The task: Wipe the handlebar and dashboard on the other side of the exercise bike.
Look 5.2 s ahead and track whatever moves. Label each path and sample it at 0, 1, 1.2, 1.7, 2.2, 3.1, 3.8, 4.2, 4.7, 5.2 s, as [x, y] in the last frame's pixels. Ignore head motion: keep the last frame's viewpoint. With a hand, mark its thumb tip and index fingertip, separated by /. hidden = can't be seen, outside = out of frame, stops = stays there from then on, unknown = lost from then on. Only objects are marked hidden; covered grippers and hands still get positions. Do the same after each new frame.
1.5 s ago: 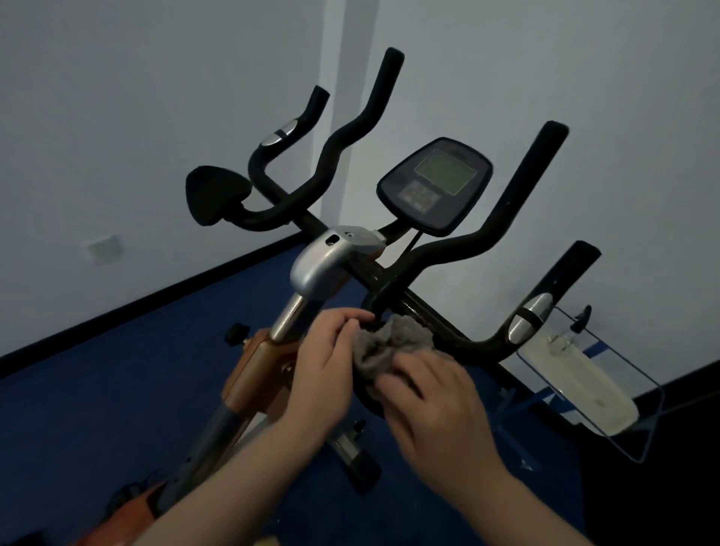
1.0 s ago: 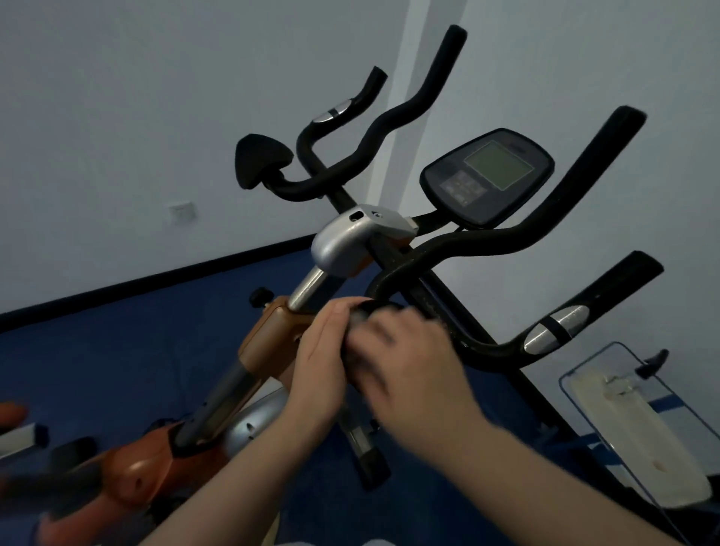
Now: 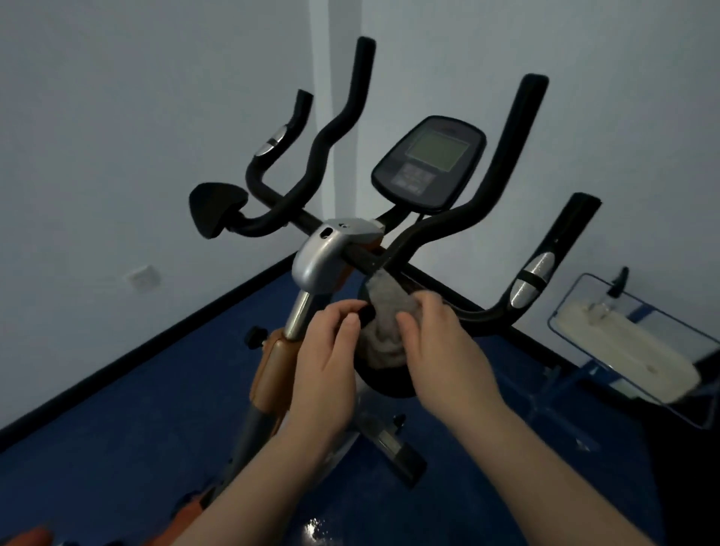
gray rag: [386, 319] [383, 300] [356, 293] [398, 328] [403, 330] [406, 284] [519, 278] [528, 257] [563, 195] [536, 271]
left hand: [351, 314]/[373, 306] [347, 318]/[369, 310] [349, 318]/[369, 325] [378, 299]/[396, 306] [379, 306]/[395, 300] [380, 289]/[389, 287] [483, 253]/[496, 244] [478, 264]/[484, 265] [477, 264]/[486, 268] [471, 259]/[482, 256]
right hand: [395, 311]/[402, 302] [405, 283]/[407, 284] [352, 291]/[367, 283] [405, 319]/[422, 303] [417, 318]/[435, 298] [404, 292]/[410, 289] [528, 252]/[525, 253] [534, 238]/[527, 243] [587, 185]/[578, 179] [539, 278]/[562, 240]

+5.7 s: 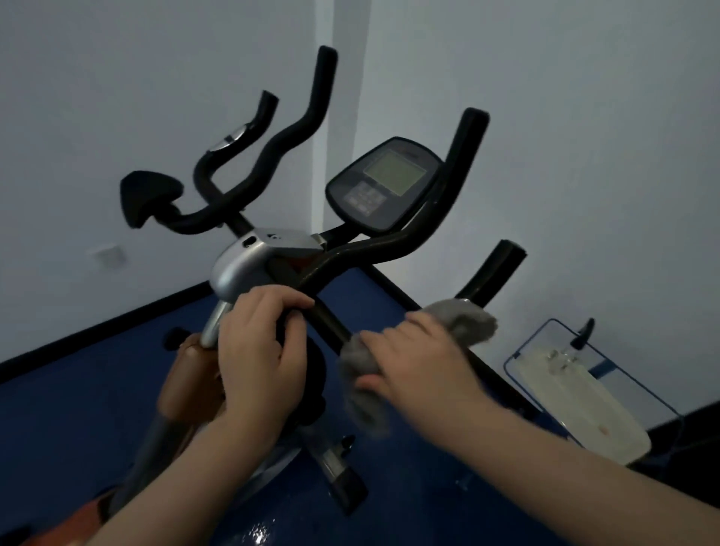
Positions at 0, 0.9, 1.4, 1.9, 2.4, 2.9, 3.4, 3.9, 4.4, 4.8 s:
gray rag: [394, 343] [334, 327] [446, 314] [461, 281] [473, 260] [483, 263] [453, 309] [435, 323] [395, 376] [332, 339]
left hand: [293, 308]/[310, 301] [274, 304]/[284, 299] [360, 285]/[369, 280] [356, 289]/[368, 287] [355, 285]/[364, 285] [359, 288]/[367, 288] [357, 289]/[362, 289] [352, 283]/[357, 284] [333, 276]/[340, 275] [249, 303]/[257, 295]
right hand: [358, 369]/[373, 334] [333, 341]/[345, 298] [424, 326]/[429, 321] [490, 249]/[501, 212] [497, 253]/[542, 233] [515, 273]/[533, 243] [423, 328]/[419, 311] [431, 370]/[408, 333] [393, 340]/[419, 345] [317, 338]/[341, 323]

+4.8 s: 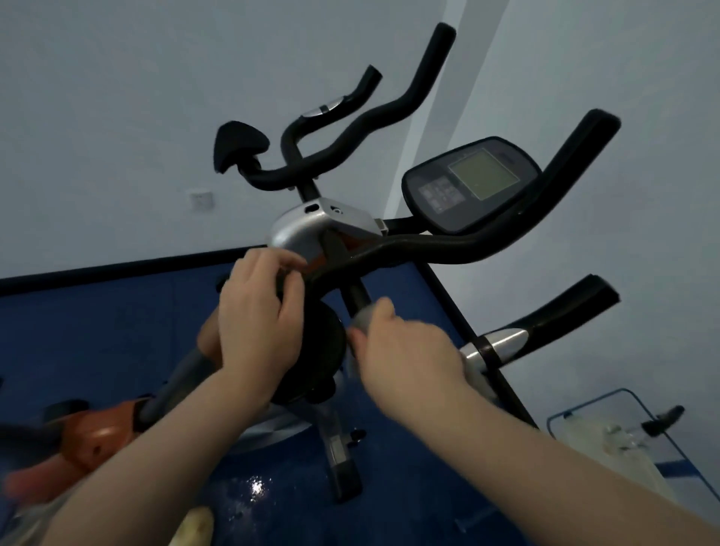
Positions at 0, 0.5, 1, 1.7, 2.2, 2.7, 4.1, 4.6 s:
gray rag: [362, 326] [359, 310] [347, 261] [369, 256] [384, 236] [438, 240] [510, 199] [503, 220]
left hand: [290, 265]/[300, 259] [301, 261]/[310, 257] [281, 266]/[294, 266] [290, 271]/[292, 286] [334, 254]/[338, 250] [367, 235]/[386, 231] [472, 189]/[481, 209] [458, 207]/[465, 224]
right hand: [347, 321]/[377, 314] [362, 284]/[373, 286] [337, 287]/[331, 250] [348, 241]/[343, 236] [377, 248]/[373, 234] [447, 215]/[447, 201] [505, 215]/[498, 206] [494, 211]/[494, 200]

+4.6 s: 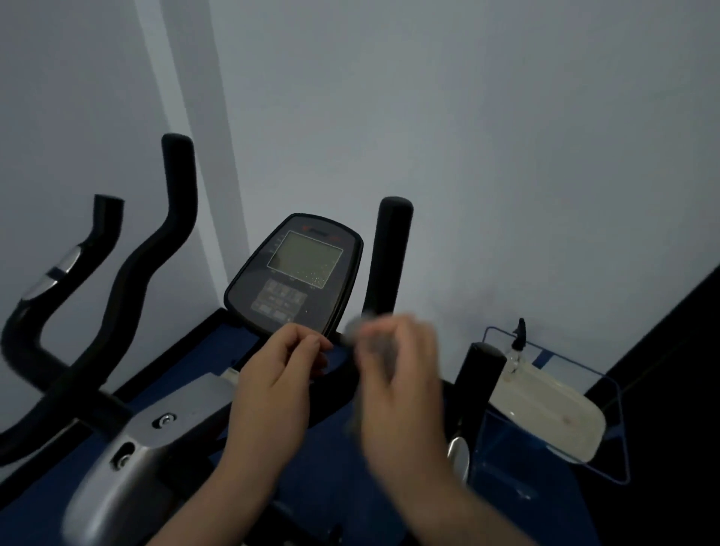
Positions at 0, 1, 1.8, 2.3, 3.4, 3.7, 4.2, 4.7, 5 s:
gray rag: [371, 347] [393, 290] [423, 199] [382, 270] [358, 392] [273, 469] [207, 438] [196, 480] [186, 501]
left hand: [312, 339]/[332, 356] [347, 247]/[382, 232] [342, 246]/[387, 226] [348, 294]/[372, 278] [279, 422]/[297, 393] [243, 462]/[255, 430] outside/[83, 534] outside outside
right hand: [355, 336]/[352, 336] [407, 264]/[410, 266] [420, 174]/[414, 163] [375, 280]/[361, 279] [363, 360]/[335, 346] [259, 441]/[235, 423] [185, 436]/[160, 406] [179, 514]/[171, 511] outside/[162, 540]

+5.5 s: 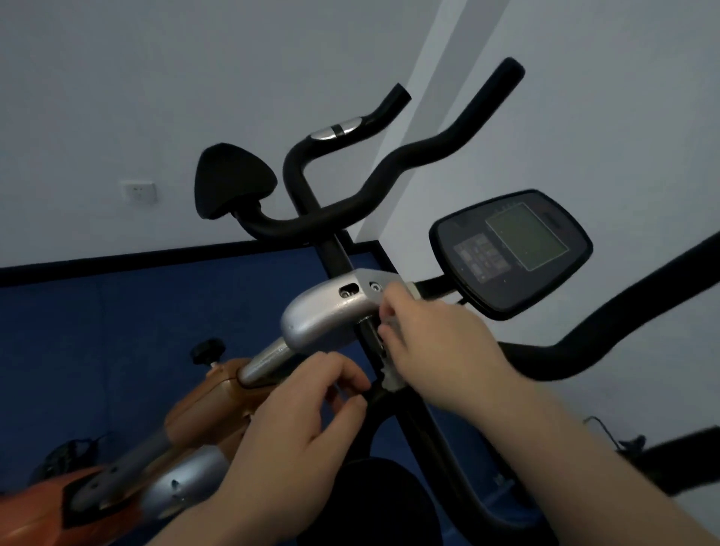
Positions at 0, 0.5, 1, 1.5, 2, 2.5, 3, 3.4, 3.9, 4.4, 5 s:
gray rag: [391, 369] [389, 261] [405, 267] [334, 280] [314, 296] [309, 309] [330, 296] [369, 302] [482, 298] [465, 224] [553, 223]
left hand: [366, 399]/[372, 388] [307, 293]/[319, 283] [312, 309]/[322, 290] [292, 317]/[297, 300] [285, 319]/[294, 308] [273, 324]/[280, 312] [276, 304]/[288, 294] [324, 288]/[338, 281] [431, 242]/[439, 243] [433, 265]/[426, 275] [430, 270]/[421, 279]
right hand: [377, 318]/[383, 313] [351, 282]/[352, 278] [383, 272]/[388, 270] [348, 329]/[320, 307] [307, 337]/[290, 298] [315, 323]/[293, 286] [319, 329]/[334, 255] [366, 286]/[395, 279] [481, 271]/[486, 286] [463, 221]/[488, 185] [544, 216]/[592, 200]

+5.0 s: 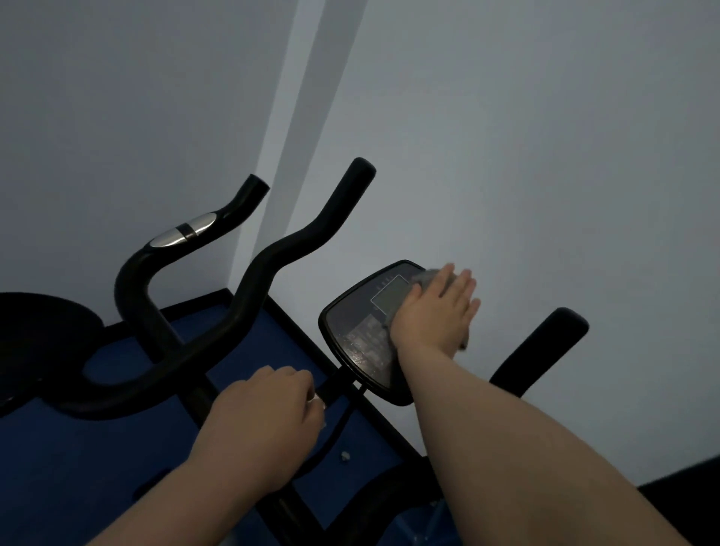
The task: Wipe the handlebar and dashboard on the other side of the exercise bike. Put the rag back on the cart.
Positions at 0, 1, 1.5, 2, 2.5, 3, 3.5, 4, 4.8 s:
gray rag: [428, 287] [389, 286] [400, 362] [399, 283] [352, 377] outside outside outside outside
left hand: [327, 383]/[320, 391] [314, 376]/[310, 389] [320, 378]/[315, 385] [314, 373]/[308, 387] [315, 397]/[308, 405] outside outside outside outside
right hand: [419, 283]/[453, 262] [376, 272]/[407, 245] [391, 348]/[431, 308] [386, 272]/[419, 246] [355, 366]/[338, 347] outside outside outside outside/[598, 542]

